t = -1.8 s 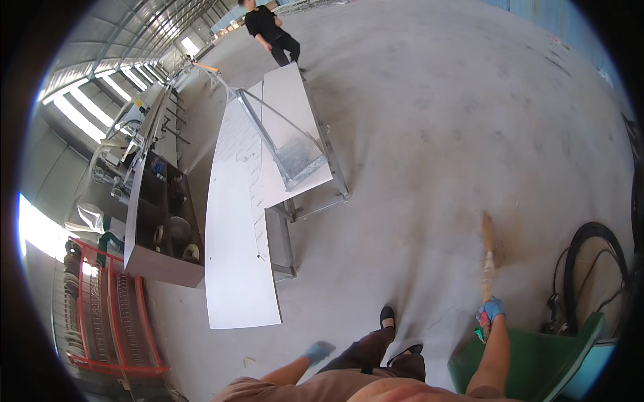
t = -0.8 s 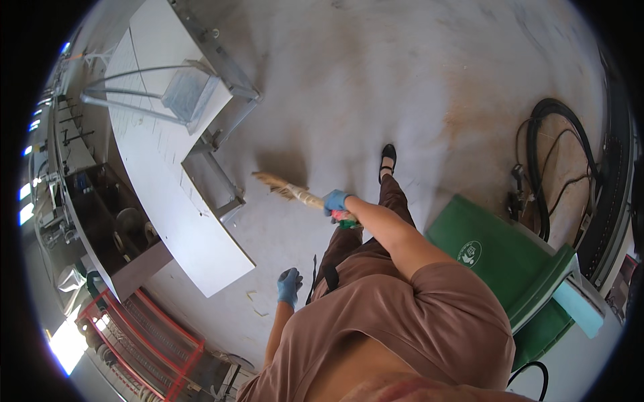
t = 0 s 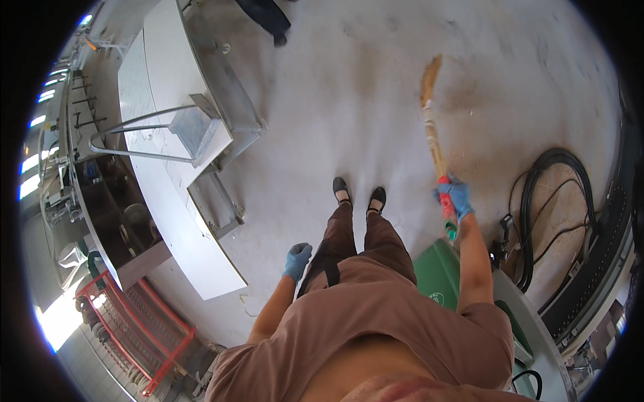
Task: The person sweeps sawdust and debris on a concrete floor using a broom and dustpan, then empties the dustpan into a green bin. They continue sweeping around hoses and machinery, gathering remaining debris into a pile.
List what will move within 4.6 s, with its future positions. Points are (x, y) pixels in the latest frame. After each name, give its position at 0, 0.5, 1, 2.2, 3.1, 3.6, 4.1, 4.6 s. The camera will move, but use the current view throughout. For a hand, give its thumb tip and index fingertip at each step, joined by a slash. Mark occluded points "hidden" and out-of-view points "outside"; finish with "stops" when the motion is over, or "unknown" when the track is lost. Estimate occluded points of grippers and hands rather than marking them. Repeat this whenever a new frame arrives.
straw broom with red and green handle end: (434, 141) (326, 131) (454, 100) (502, 151) (542, 223) (554, 238) (546, 212) (544, 235)
green wheelie bin: (448, 281) (448, 281) (448, 281) (448, 281) (495, 339) (490, 333) (491, 336) (481, 371)
left hand: (310, 245)/(309, 245) (282, 186)/(281, 187) (317, 129)/(314, 132) (472, 66)/(465, 61) (540, 221)/(535, 216) (554, 240)/(551, 235) (550, 217)/(545, 215) (551, 237)/(546, 236)
right hand: (439, 184)/(440, 173) (340, 154)/(340, 150) (444, 135)/(445, 132) (479, 126)/(477, 128) (507, 345)/(487, 370) (502, 348)/(487, 354) (500, 339)/(487, 347) (507, 315)/(491, 345)

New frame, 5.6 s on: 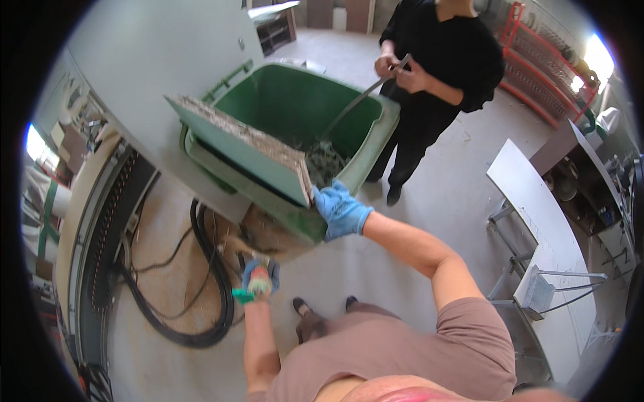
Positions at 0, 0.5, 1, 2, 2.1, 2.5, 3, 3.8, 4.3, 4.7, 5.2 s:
straw broom with red and green handle end: (258, 269) (260, 245) (263, 233) (296, 293) (309, 305) (359, 347) (393, 357) (334, 340) (274, 316) (248, 259) (229, 211)
green wheelie bin: (292, 149) (284, 157) (293, 160) (327, 183) (333, 189) (364, 207) (388, 221) (371, 218) stops
left hand: (253, 262)/(259, 258) (254, 233)/(262, 230) (254, 206)/(261, 199) (290, 246)/(293, 240) (301, 254)/(304, 248) (341, 286)/(339, 278) (376, 310)/(370, 304) (344, 332)/(348, 329) (279, 321)/(285, 321) (253, 351)/(261, 352) (227, 339)/(232, 342)
right hand: (327, 236)/(312, 187) (311, 211)/(292, 167) (332, 148)/(340, 122) (389, 158)/(381, 160) (402, 169)/(393, 171) (439, 192)/(428, 193) (470, 205)/(459, 208) (376, 337)/(370, 348) (295, 327)/(293, 329) (251, 275)/(255, 276) (220, 221)/(222, 221)

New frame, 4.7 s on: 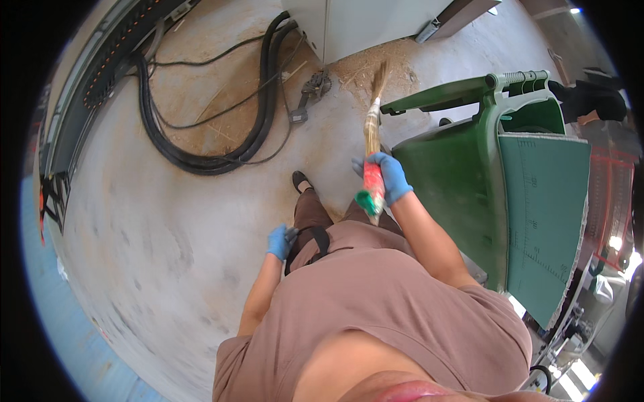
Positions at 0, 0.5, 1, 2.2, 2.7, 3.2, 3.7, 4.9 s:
straw broom with red and green handle end: (372, 136) (363, 60) (405, 49) (363, 116) (366, 101) (382, 57) (399, 76) (384, 108)
left hand: (281, 221)/(286, 223) (254, 193)/(257, 197) (286, 144)/(284, 153) (252, 168)/(253, 174) (254, 172)/(255, 178) (285, 158)/(284, 166) (284, 154)/(285, 162) (259, 171)/(257, 178)
right hand: (369, 158)/(363, 156) (345, 63)/(343, 63) (382, 52)/(386, 55) (372, 156)/(378, 149) (350, 141)/(359, 133) (361, 72)/(369, 69) (385, 90)/(387, 92) (363, 126)/(367, 125)

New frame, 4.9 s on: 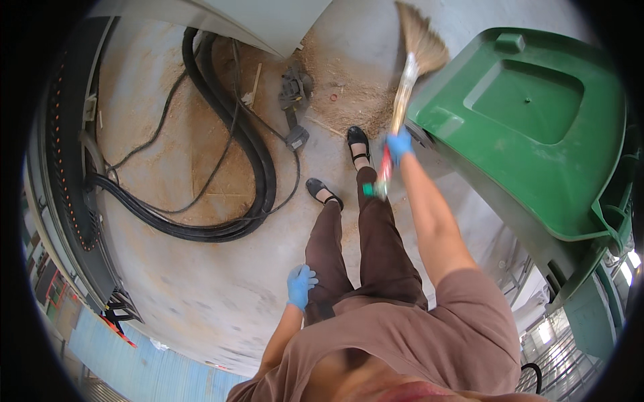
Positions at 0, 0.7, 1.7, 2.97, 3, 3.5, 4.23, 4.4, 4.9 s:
straw broom with red and green handle end: (404, 95) (344, 79) (411, 157) (416, 136) (415, 134) (383, 230) (402, 169) (383, 177) (377, 256)
left hand: (306, 266)/(307, 265) (309, 273)/(310, 272) (325, 252)/(327, 250) (329, 273)/(329, 270) (332, 274)/(332, 271) (366, 283)/(364, 278) (367, 301)/(366, 297) (368, 301)/(367, 297) (372, 299)/(372, 295)
right hand: (388, 135)/(392, 128) (347, 122)/(351, 106) (454, 253)/(453, 227) (412, 194)/(416, 175) (408, 183)/(411, 166) (418, 274)/(406, 253) (408, 217)/(409, 201) (396, 223)/(397, 206) (421, 284)/(411, 270)

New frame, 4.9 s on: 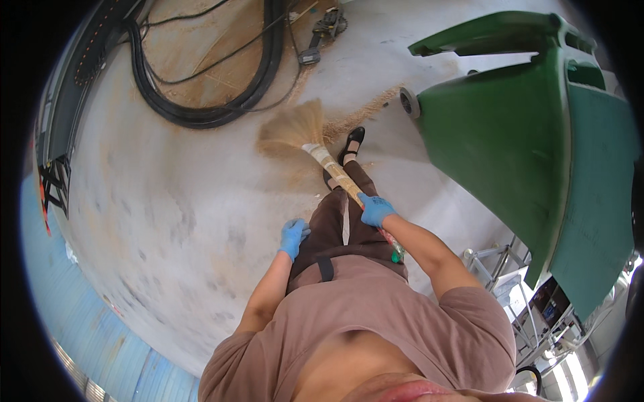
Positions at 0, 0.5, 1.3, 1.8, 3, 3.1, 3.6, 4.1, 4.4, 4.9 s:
straw broom with red and green handle end: (330, 166) (391, 105) (348, 181) (360, 169) (421, 223) stops
green wheelie bin: (513, 136) (513, 136) (513, 136) (513, 136) (513, 136) (513, 136) (515, 141) (520, 141) (519, 151) (521, 138)
left hand: (302, 220)/(303, 220) (308, 224)/(309, 227) (335, 204)/(336, 208) (363, 175)/(366, 176) (358, 234)/(354, 231) (424, 223)/(416, 217) (506, 233)/(499, 213) (511, 230)/(505, 213) (475, 252)/(472, 235) (504, 222)/(504, 206)
right hand: (368, 213)/(361, 195) (388, 152)/(390, 141) (368, 231)/(364, 214) (410, 218)/(398, 205) (569, 229)/(567, 227) (584, 218)/(585, 219) (598, 182)/(590, 176) (600, 180)/(592, 174) (596, 205)/(587, 197) (597, 187)/(588, 180)

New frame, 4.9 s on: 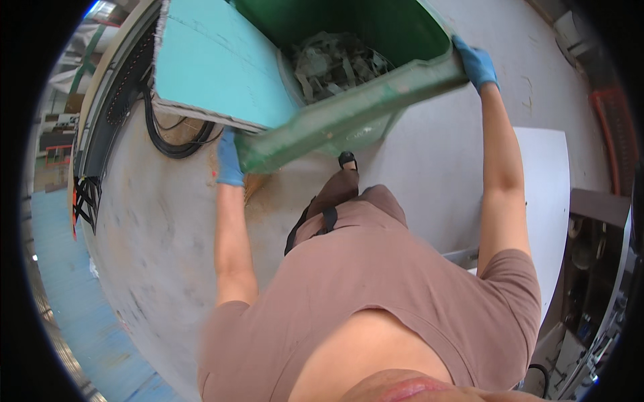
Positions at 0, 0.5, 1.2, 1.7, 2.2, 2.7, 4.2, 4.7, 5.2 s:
straw broom with red and green handle end: (252, 191) (252, 191) (252, 191) (252, 191) (252, 191) (252, 191) (237, 195) (188, 189) (167, 162)
green wheelie bin: (337, 75) (328, 65) (320, 43) (316, 44) (344, 45) (347, 28) stops
left hand: (230, 127)/(242, 120) (222, 94)/(234, 90) (223, 58)/(231, 60) (217, 51)/(226, 50) (219, 69)/(226, 72) (283, 258)/(286, 266) (251, 210)/(247, 209) (215, 210)/(217, 213) (195, 190)/(195, 197)
right hand: (453, 39)/(458, 53) (438, 5)/(444, 20) outside outside outside (404, 139)/(408, 151) (245, 197)/(244, 189) (225, 192)/(229, 187) (216, 137)/(222, 138)

